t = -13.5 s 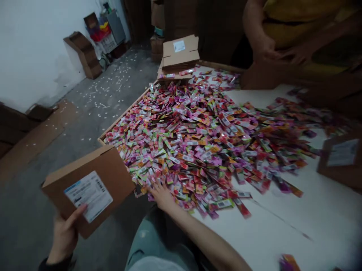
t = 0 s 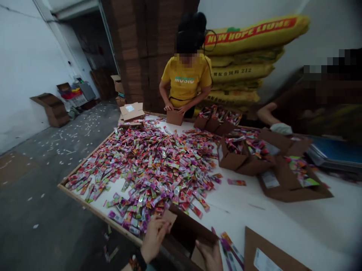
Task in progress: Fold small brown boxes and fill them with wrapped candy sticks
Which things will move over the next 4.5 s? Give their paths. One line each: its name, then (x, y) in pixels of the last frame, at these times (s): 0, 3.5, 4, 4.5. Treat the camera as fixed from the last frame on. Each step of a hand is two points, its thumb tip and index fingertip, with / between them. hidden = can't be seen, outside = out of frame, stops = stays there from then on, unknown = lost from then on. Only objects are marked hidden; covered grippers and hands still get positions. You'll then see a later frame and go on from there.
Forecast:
small brown cardboard box with white label: (188, 239) (132, 185) (126, 191) (120, 197)
handful of wrapped candy sticks: hidden hidden (111, 148) (132, 157)
left hand: (169, 219)/(174, 229) (120, 195)/(124, 189) unknown
right hand: (200, 239)/(209, 227) (120, 166)/(119, 161) (115, 157)/(107, 151) (138, 160)/(133, 160)

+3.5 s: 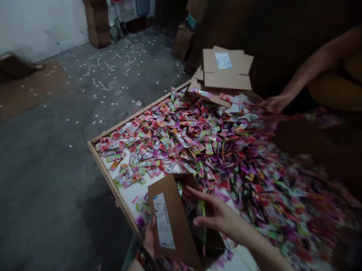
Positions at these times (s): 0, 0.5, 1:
small brown cardboard box with white label: (182, 220) (168, 218) (156, 216)
handful of wrapped candy sticks: hidden (157, 119) (183, 151)
right hand: (194, 217)/(186, 187) (158, 137)/(149, 120) (192, 163)/(183, 156)

